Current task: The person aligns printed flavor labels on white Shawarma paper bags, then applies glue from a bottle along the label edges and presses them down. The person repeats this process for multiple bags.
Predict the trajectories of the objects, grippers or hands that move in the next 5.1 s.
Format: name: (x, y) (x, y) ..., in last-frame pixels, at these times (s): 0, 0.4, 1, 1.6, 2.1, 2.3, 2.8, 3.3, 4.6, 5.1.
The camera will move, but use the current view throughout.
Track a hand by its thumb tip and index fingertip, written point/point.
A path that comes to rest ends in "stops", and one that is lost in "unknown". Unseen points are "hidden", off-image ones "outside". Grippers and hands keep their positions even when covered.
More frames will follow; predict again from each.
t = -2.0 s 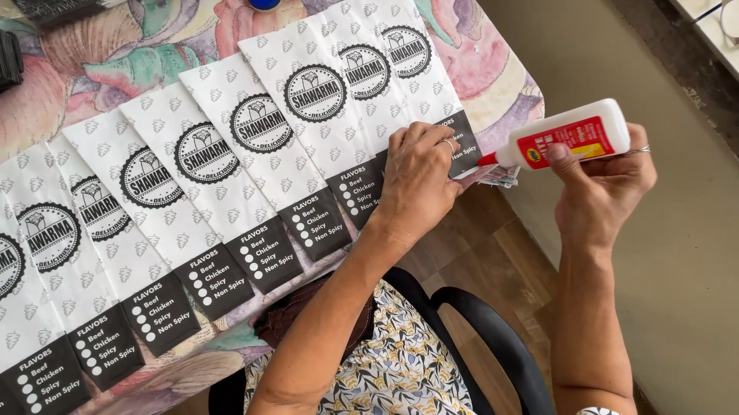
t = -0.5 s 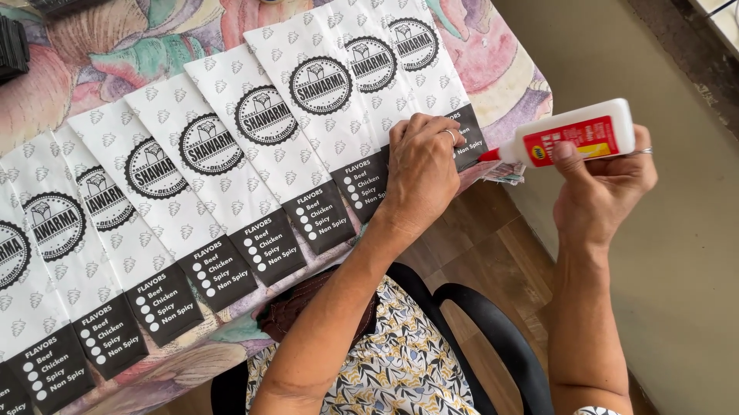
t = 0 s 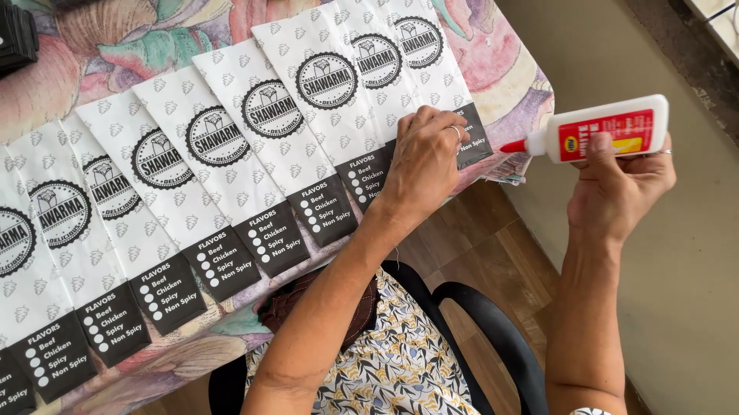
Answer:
white glue bottle with red nozzle: (598, 133) (536, 148) (525, 151) (534, 152) (493, 159) (528, 153) (513, 154) (505, 157) (477, 168) (435, 178)
left hand: (448, 146)/(460, 142) (431, 189)/(423, 167) (428, 201)/(422, 168) (434, 189)/(424, 169) (404, 175)/(421, 170) (398, 173)/(421, 173) (401, 172)/(421, 170) (384, 204)/(377, 191) (387, 213)/(377, 188) (359, 202)/(375, 196)
right hand: (594, 133)/(619, 143) (530, 154)/(564, 151) (513, 161)/(546, 160) (523, 161)/(563, 152) (487, 169)/(514, 177) (515, 160)/(550, 154) (504, 161)/(543, 178) (504, 167)/(530, 153) (467, 179)/(499, 180) (431, 191)/(465, 163)

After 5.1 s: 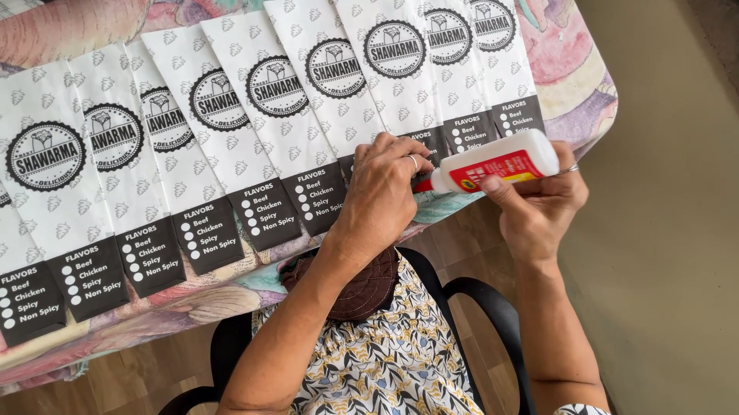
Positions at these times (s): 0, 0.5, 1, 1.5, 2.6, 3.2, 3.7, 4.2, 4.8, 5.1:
white glue bottle with red nozzle: (494, 166) (540, 158) (468, 169) (472, 172) (484, 170) (370, 195) (418, 185) (424, 184) (351, 195) (304, 208)
left hand: (409, 179)/(427, 176) (408, 176)/(429, 159) (382, 217)/(375, 186) (388, 215)/(375, 183) (334, 203)/(331, 189) (325, 244)/(316, 201) (321, 225)/(320, 206) (304, 218)/(321, 207) (276, 253)/(267, 222) (274, 259)/(261, 225)
right hand: (489, 178)/(528, 156) (540, 169)/(569, 156) (462, 184)/(485, 183) (467, 186)/(499, 165) (485, 182)/(510, 149) (369, 211)/(395, 194) (414, 201)/(451, 170) (423, 200)/(458, 167) (348, 215)/(376, 193) (304, 227)/(326, 192)

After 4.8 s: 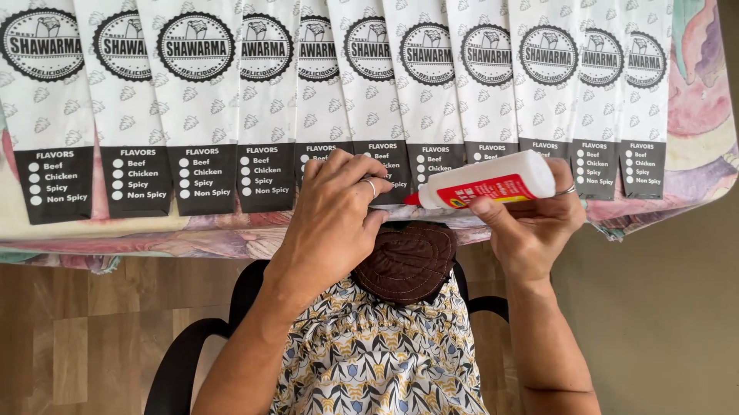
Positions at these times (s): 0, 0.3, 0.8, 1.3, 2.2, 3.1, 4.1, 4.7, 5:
white glue bottle with red nozzle: (485, 183) (439, 181) (479, 183) (493, 184) (365, 175) (388, 182) (292, 181) (339, 190) (307, 191)
left hand: (384, 217)/(386, 184) (381, 222)/(381, 185) (380, 200)/(384, 187) (360, 190)/(385, 189) (323, 224)/(313, 180) (306, 204)/(321, 181) (263, 232)/(253, 195) (268, 217)/(258, 191) (236, 216)/(255, 191)
right hand: (479, 201)/(509, 189) (434, 200)/(466, 173) (474, 203)/(519, 173) (488, 199)/(533, 174) (364, 193)/(401, 177) (384, 199)/(413, 175) (289, 204)/(320, 172) (333, 209)/(366, 180) (306, 210)/(338, 194)

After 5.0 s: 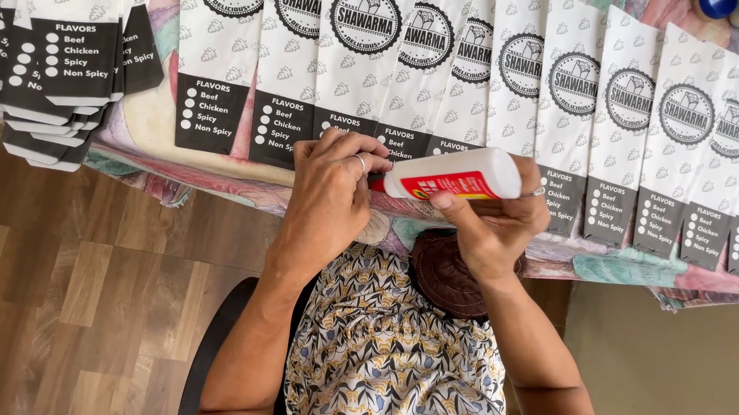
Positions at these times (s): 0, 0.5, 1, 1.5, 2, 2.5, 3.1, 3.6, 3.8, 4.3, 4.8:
white glue bottle with red nozzle: (448, 178) (490, 181) (379, 151) (440, 162) (404, 162) (418, 154) (366, 136) (306, 132) (360, 141) (318, 137) (338, 141)
left hand: (359, 184)/(386, 165) (334, 167)/(333, 155) (317, 196)/(326, 157) (329, 178)/(326, 158) (299, 171)/(329, 159) (271, 152)/(266, 140) (258, 160)/(261, 142) (249, 184)/(254, 141) (259, 173)/(258, 144) (239, 165)/(258, 145) (229, 159)/(261, 144)
right hand: (442, 195)/(479, 188) (485, 196)/(535, 173) (367, 172)/(402, 150) (432, 177)/(463, 186) (396, 179)/(430, 157) (413, 170)/(458, 148) (357, 152)/(405, 136) (301, 149)/(334, 125) (354, 155)/(394, 140) (312, 153)/(346, 133) (329, 156)/(360, 146)

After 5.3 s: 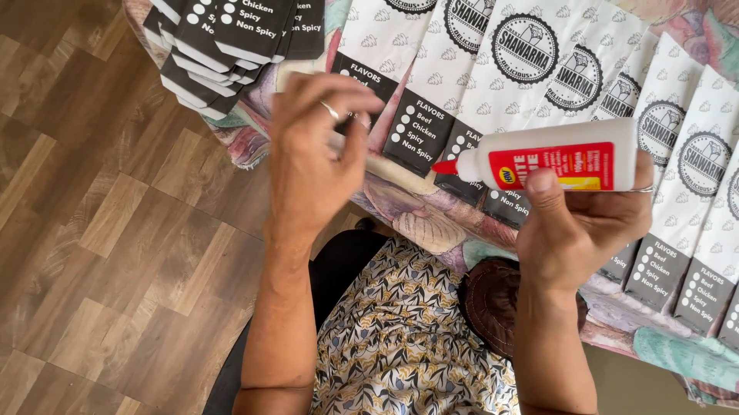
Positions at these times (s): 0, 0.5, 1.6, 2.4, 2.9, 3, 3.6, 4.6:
white glue bottle with red nozzle: (546, 159) (441, 97) (378, 81) (421, 106) (416, 99) (389, 89) (419, 93) outside
left hand: (365, 114)/(371, 107) (331, 112)/(328, 100) (309, 138)/(325, 103) (327, 126)/(332, 105) (316, 110)/(333, 101) (295, 105)/(331, 101) (295, 106)/(337, 99) (438, 220)/(437, 203)
right hand: (532, 168)/(569, 176) (425, 112)/(480, 98) (364, 98)/(402, 77) (409, 119)/(462, 107) (402, 115)/(449, 104) (375, 108)/(423, 86) (402, 114)/(448, 95) outside

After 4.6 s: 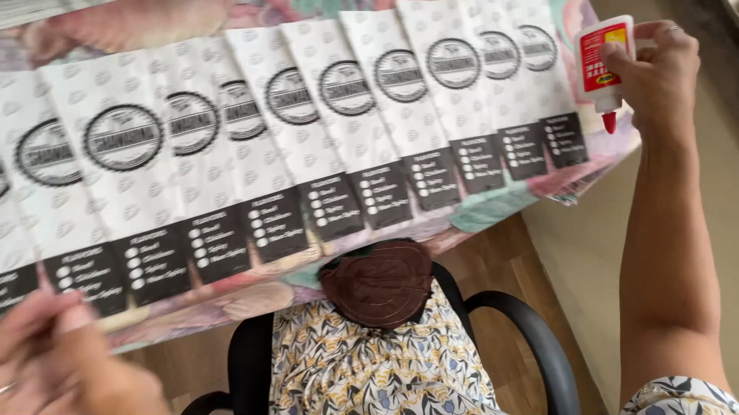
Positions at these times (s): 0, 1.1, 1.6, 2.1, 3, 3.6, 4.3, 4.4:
left hand: (75, 307)/(58, 296) (547, 162)/(553, 146) (542, 157)/(539, 157) (536, 151)/(544, 146) (540, 160)/(544, 138) (550, 159)/(547, 138) (516, 166)/(542, 150) (500, 165)/(517, 147)
right hand: (604, 46)/(621, 42) (575, 153)/(576, 147) (573, 150)/(572, 151) (578, 150)/(596, 155) (580, 142)/(597, 142) (579, 140)/(592, 143) (571, 148)/(579, 139) (540, 159)/(550, 144)

